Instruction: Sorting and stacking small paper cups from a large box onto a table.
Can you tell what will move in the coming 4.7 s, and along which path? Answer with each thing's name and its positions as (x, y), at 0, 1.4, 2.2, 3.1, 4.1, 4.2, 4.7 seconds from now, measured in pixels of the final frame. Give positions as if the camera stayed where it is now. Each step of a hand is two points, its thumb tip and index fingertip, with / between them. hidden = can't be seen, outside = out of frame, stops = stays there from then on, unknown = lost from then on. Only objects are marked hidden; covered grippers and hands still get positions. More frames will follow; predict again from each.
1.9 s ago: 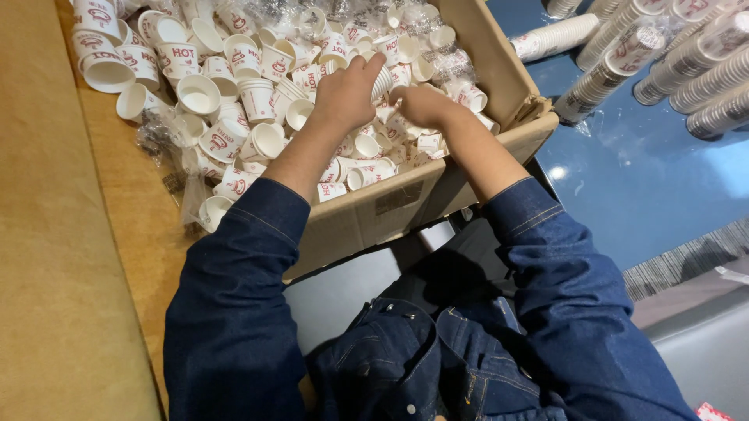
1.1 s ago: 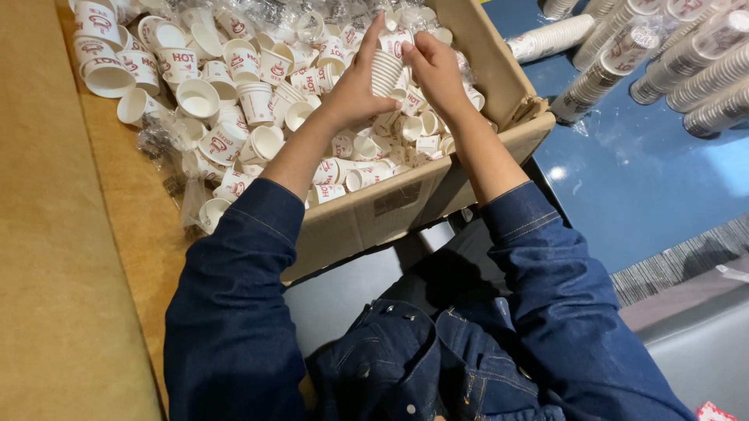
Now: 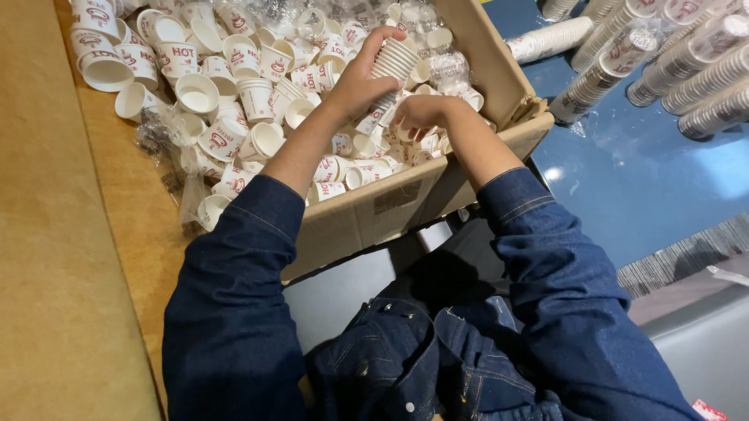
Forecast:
tall stack of white paper cups: (386, 80) (391, 85) (392, 87) (363, 63) (376, 74) stops
few nested white paper cups: hidden hidden hidden hidden (386, 151) (390, 146) (433, 57)
left hand: (397, 85)/(401, 35) (393, 48)/(411, 29) (395, 53)/(414, 35) (374, 33)/outside (391, 60)/(400, 27) stops
right hand: (405, 125)/(399, 121) (406, 103)/(408, 98) (410, 121)/(407, 115) (339, 175)/(317, 141) (406, 167)/(381, 141) (402, 176)/(374, 156) (439, 58)/(444, 44)

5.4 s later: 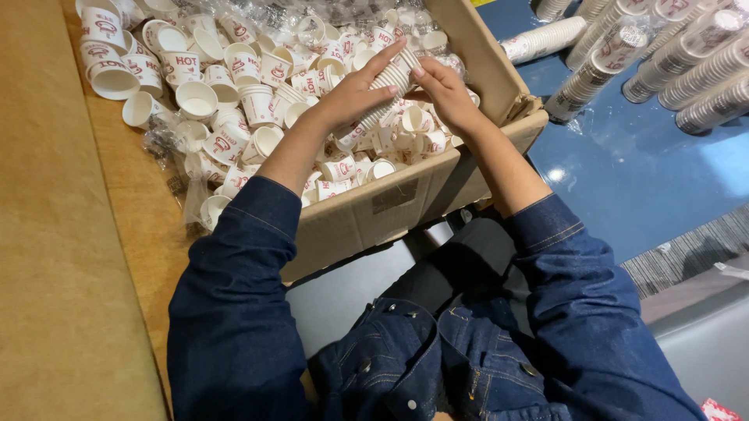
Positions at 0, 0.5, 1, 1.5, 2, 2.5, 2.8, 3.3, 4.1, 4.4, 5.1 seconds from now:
tall stack of white paper cups: (378, 96) (378, 102) (380, 108) (377, 105) (383, 93) (400, 95) (399, 97) (459, 58) (507, 38) (502, 42) (432, 62)
clear printed plastic sleeve: hidden hidden hidden hidden hidden hidden hidden (387, 100) (403, 69) (407, 73) (399, 118)
left hand: (398, 91)/(402, 38) (393, 79)/(398, 49) (396, 92)/(408, 65) (393, 87)/(398, 49) (383, 65)/(384, 39) (384, 69)/(374, 53) (309, 64)/(301, 38) (388, 79)/(392, 49) (335, 107)/(348, 58) (357, 76)/(362, 63) (388, 79)/(393, 78)
right hand: (417, 66)/(406, 73) (415, 76)/(401, 47) (437, 134)/(435, 128) (420, 64)/(413, 86) (387, 122)/(405, 42) (389, 131)/(416, 36) (390, 134)/(411, 43) (453, 81)/(508, 14) (508, 40)/(552, 33) (505, 41)/(541, 35) (428, 73)/(472, 32)

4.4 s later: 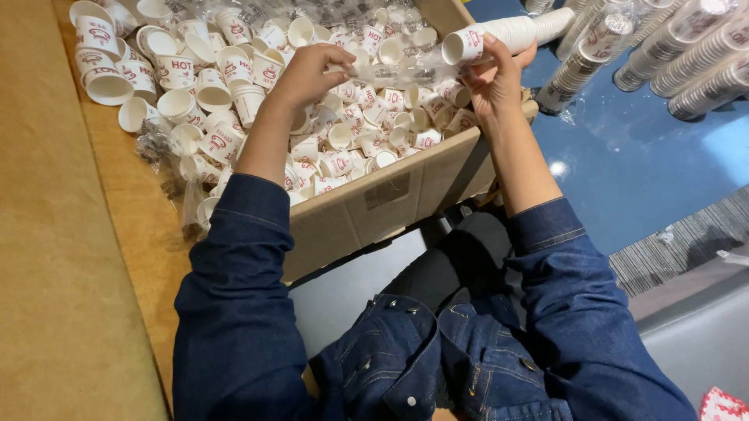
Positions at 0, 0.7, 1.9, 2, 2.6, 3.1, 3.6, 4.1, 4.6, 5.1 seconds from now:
tall stack of white paper cups: (490, 39) (422, 61) (448, 56) (425, 61) (449, 60) (461, 47) (414, 64) (397, 95) (387, 120) (406, 107)
clear printed plastic sleeve: (398, 72) (391, 118) (401, 116) (392, 129) (389, 127) (377, 120) (379, 124) (393, 109) (387, 120) (407, 98)
left hand: (348, 78)/(353, 64) (379, 79)/(384, 78) (385, 72)/(382, 72) (398, 79)/(386, 76) (391, 74)/(388, 75) (388, 80)/(379, 25) (412, 120)/(410, 73) (399, 115)/(396, 69) (408, 110)/(392, 34) (402, 97)/(385, 63)
right hand: (493, 38)/(529, 30) (418, 72)/(460, 30) (445, 72)/(517, 34) (421, 82)/(494, 23) (424, 85)/(527, 39) (439, 84)/(529, 7) (435, 68)/(449, 42) (389, 128)/(394, 105) (398, 110)/(391, 105) (424, 56)/(424, 53)

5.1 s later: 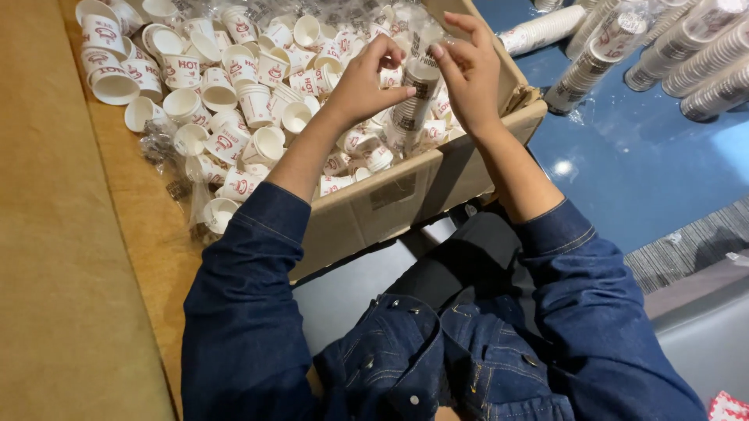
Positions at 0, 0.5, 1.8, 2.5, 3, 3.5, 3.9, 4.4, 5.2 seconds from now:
tall stack of white paper cups: (413, 103) (411, 108) (395, 142) (448, 64) (694, 99) (688, 77) stops
clear printed plastic sleeve: (414, 94) (413, 96) (395, 142) (448, 64) (694, 99) (688, 77) stops
short stack of white paper cups: hidden hidden hidden hidden hidden hidden (370, 116) (367, 90) (387, 111)
left hand: (409, 93)/(393, 59) (412, 84)/(406, 55) (409, 108)/(395, 109) (436, 114)/(418, 35) (482, 148)/(507, 102) (478, 136)/(488, 124) (369, 128)/(369, 120) (370, 120)/(365, 58) (378, 128)/(396, 96)
right hand: (433, 52)/(432, 49) (442, 75)/(448, 48) (413, 138)/(407, 131) (448, 111)/(455, 80) (635, 111)/(706, 97) (634, 76)/(695, 75) (370, 109)/(371, 101) (376, 100)/(377, 97) (437, 134)/(442, 90)

